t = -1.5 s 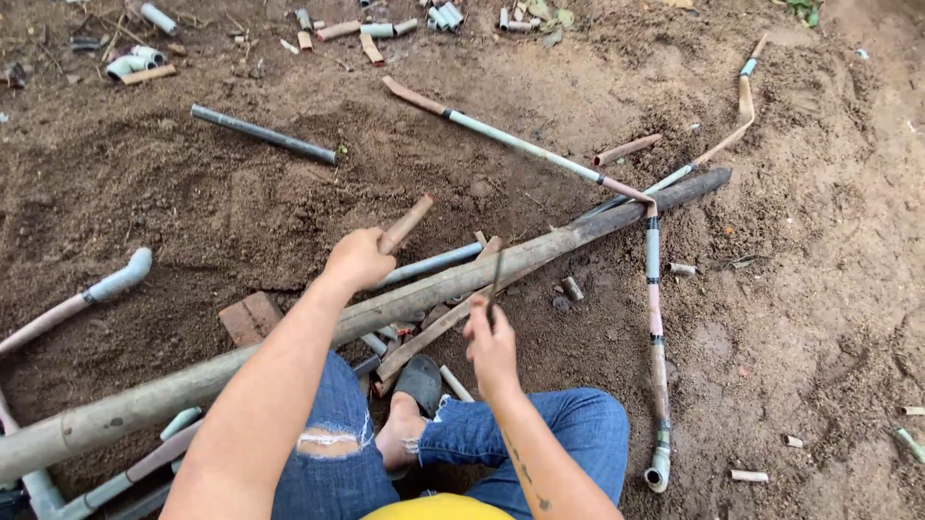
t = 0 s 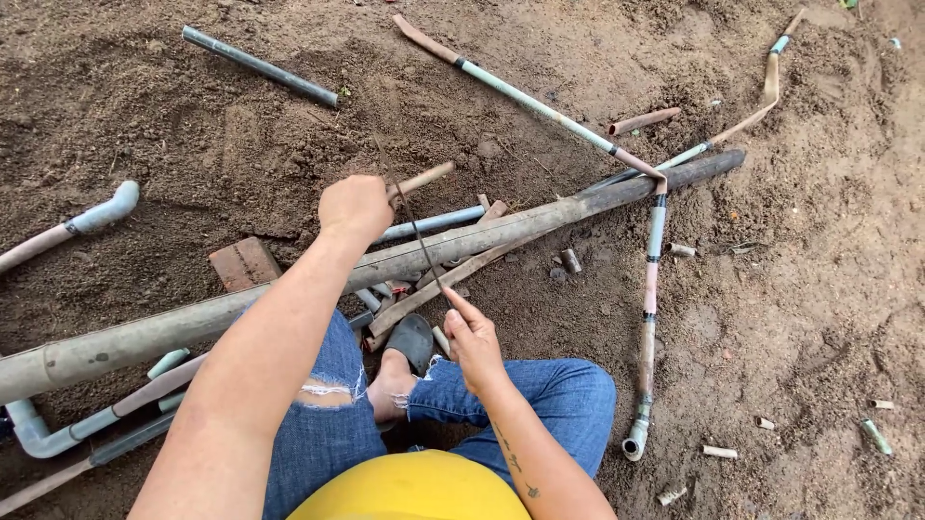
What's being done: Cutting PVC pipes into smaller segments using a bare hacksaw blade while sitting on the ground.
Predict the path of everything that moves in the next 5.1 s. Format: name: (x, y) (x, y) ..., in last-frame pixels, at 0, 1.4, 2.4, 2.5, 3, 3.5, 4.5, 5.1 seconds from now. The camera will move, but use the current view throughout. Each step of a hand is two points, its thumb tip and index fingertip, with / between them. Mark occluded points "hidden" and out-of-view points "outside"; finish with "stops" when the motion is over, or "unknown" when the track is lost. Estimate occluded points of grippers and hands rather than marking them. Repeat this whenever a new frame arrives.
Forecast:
short flattened tan PVC pipe: (413, 183) (419, 216) (437, 218) (437, 220) (425, 200) (441, 218) (412, 201) (411, 192)
bare hacksaw blade: (418, 234) (412, 214) (423, 235) (423, 212) (425, 235) (428, 235) (409, 231) (414, 243)
left hand: (388, 197)/(375, 202) (387, 229)/(380, 231) (387, 227)/(381, 232) (397, 230)/(391, 234) (394, 217)/(386, 224) (395, 212)/(388, 220) (394, 221)/(373, 223) (395, 222)/(377, 221)
right hand: (453, 311)/(446, 287) (440, 286)/(436, 268) (444, 291)/(436, 270) (446, 287)/(439, 266) (446, 301)/(439, 279) (448, 291)/(442, 266) (424, 325)/(424, 299) (439, 310)/(435, 284)

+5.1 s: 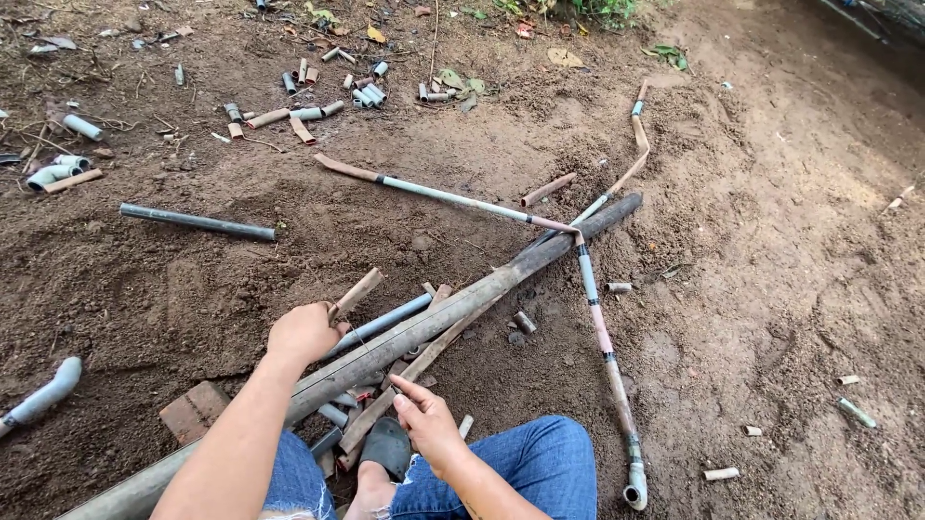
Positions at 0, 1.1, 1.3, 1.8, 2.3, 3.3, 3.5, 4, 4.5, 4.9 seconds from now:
short flattened tan PVC pipe: (351, 298) (337, 303) (374, 313) (342, 294) (372, 315) (361, 316) (363, 315) (361, 319) (360, 311) (351, 306)
bare hacksaw blade: (361, 344) (357, 361) (364, 316) (360, 349) (370, 332) (358, 331) (358, 330) (365, 351) (365, 342) (371, 360)
left hand: (341, 328)/(324, 332) (330, 314)/(302, 339) (352, 330)/(334, 339) (326, 314)/(307, 328) (342, 330)/(334, 336) (343, 342)/(327, 347) (345, 344)/(329, 347) (348, 345)/(328, 351) (337, 330)/(326, 334) (334, 330)/(318, 337)
right hand: (399, 402)/(390, 377) (405, 420)/(393, 397) (403, 389)/(394, 367) (411, 412)/(398, 391) (412, 393)/(401, 373) (400, 396)/(389, 385) (400, 396)/(382, 393) (397, 393)/(372, 403) (402, 397)/(379, 408) (408, 415)/(385, 425)

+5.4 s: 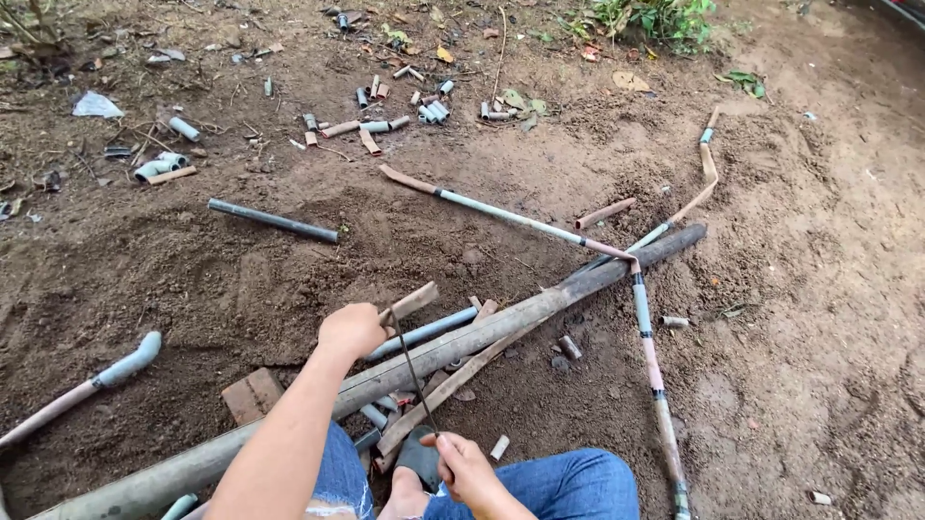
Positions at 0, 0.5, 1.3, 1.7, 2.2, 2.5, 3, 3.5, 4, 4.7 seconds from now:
short flattened tan PVC pipe: (402, 308) (397, 308) (389, 284) (414, 303) (430, 320) (433, 345) (414, 320) stops
bare hacksaw blade: (413, 373) (418, 378) (418, 361) (412, 333) (430, 341) (439, 349) (428, 319) (416, 341) (426, 357) (425, 361)
left hand: (384, 336)/(369, 343) (382, 336)/(370, 344) (364, 295)/(357, 298) (389, 318)/(381, 323) (405, 334)/(389, 348) (404, 356)/(395, 359) (398, 345)/(386, 348) (403, 342)/(387, 346) (390, 342)/(383, 343) (393, 336)/(380, 340)
right hand: (446, 439)/(423, 447) (448, 465)/(435, 443) (468, 457)/(464, 425) (461, 434)/(457, 407) (456, 394)/(448, 376) (460, 396)/(452, 377) (462, 396)/(455, 379) (455, 404)/(445, 385) (457, 410)/(449, 389) (455, 418)/(446, 397)

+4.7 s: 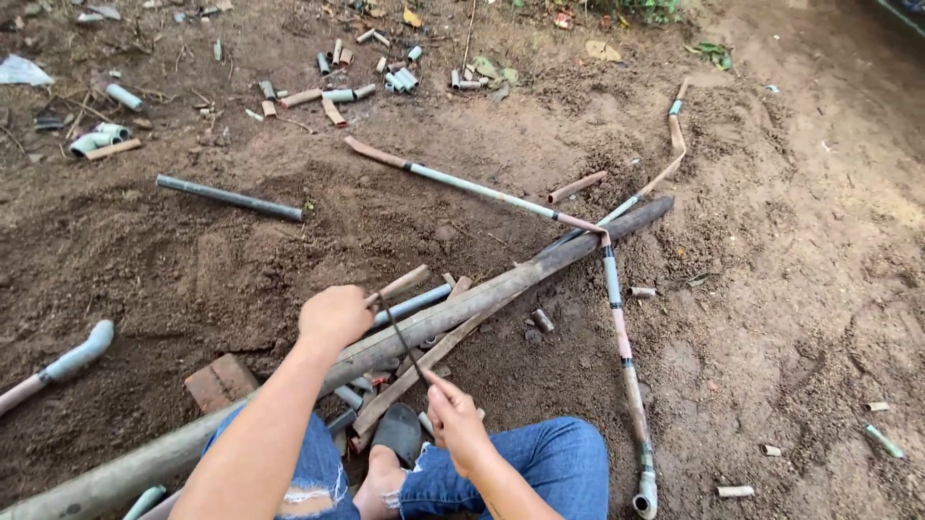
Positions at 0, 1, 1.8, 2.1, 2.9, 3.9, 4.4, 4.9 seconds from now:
short flattened tan PVC pipe: (390, 290) (405, 309) (383, 289) (385, 288) (377, 287) (363, 294) (384, 305) (366, 285)
bare hacksaw blade: (400, 337) (396, 304) (405, 353) (410, 350) (406, 347) (389, 353) (395, 344) (388, 345)
left hand: (367, 313)/(353, 317) (369, 325)/(364, 329) (362, 312)/(351, 317) (368, 311)/(354, 317) (362, 309)/(345, 321) (359, 311)/(330, 326) (372, 325)/(346, 333) (355, 310)/(333, 324)
right hand: (432, 391)/(423, 372) (434, 386)/(414, 384) (446, 414)/(425, 420) (450, 414)/(431, 408) (458, 424)/(444, 401) (437, 417)/(424, 401) (431, 403)/(419, 387) (433, 414)/(422, 396)

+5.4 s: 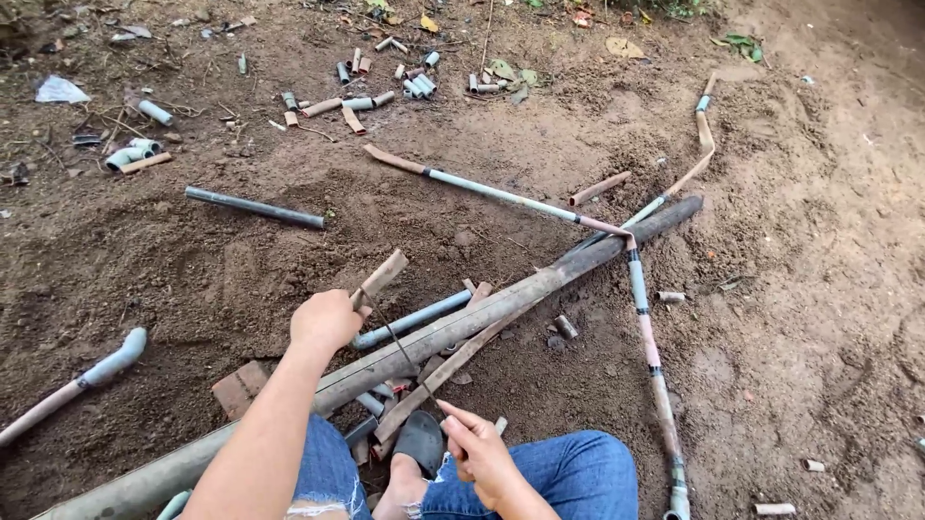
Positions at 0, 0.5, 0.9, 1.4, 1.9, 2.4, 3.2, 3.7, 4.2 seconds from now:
short flattened tan PVC pipe: (373, 283) (382, 282) (383, 273) (391, 283) (402, 287) (395, 287) (397, 301) (386, 291) (388, 296)
bare hacksaw blade: (405, 354) (412, 352) (417, 341) (416, 345) (413, 328) (408, 324) (402, 330) (398, 327) (410, 343)
left hand: (366, 312)/(347, 328) (371, 302)/(350, 318) (352, 296)/(346, 284) (358, 300)/(354, 291) (367, 307)/(365, 294) (370, 305)/(361, 296) (383, 320)/(368, 323) (373, 320)/(358, 320) (380, 336)/(366, 334)
right hand: (451, 422)/(440, 405) (460, 431)/(450, 403) (469, 431)/(462, 405) (464, 438)/(456, 407) (460, 419)/(450, 389) (457, 414)/(445, 383) (455, 421)/(440, 383) (460, 420)/(443, 383) (470, 428)/(454, 392)

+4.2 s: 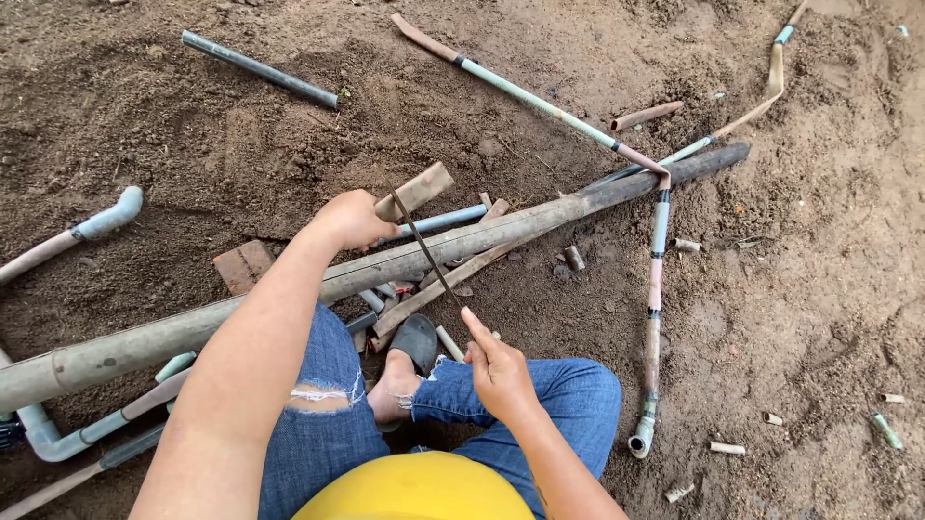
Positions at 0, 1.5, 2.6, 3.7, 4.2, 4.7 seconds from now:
short flattened tan PVC pipe: (408, 196) (420, 193) (429, 207) (406, 190) (401, 191) (397, 184)
bare hacksaw blade: (426, 251) (431, 238) (432, 220) (417, 230) (415, 245) (417, 246)
left hand: (394, 238)/(378, 234) (399, 214)/(382, 219) (404, 223)/(391, 224) (387, 214)/(368, 222) (377, 209)/(363, 217) (377, 208)/(361, 214)
right hand: (476, 347)/(465, 309) (459, 320)/(449, 275) (462, 321)/(455, 278) (454, 328)/(445, 287) (450, 343)/(444, 304) (456, 346)/(450, 308)

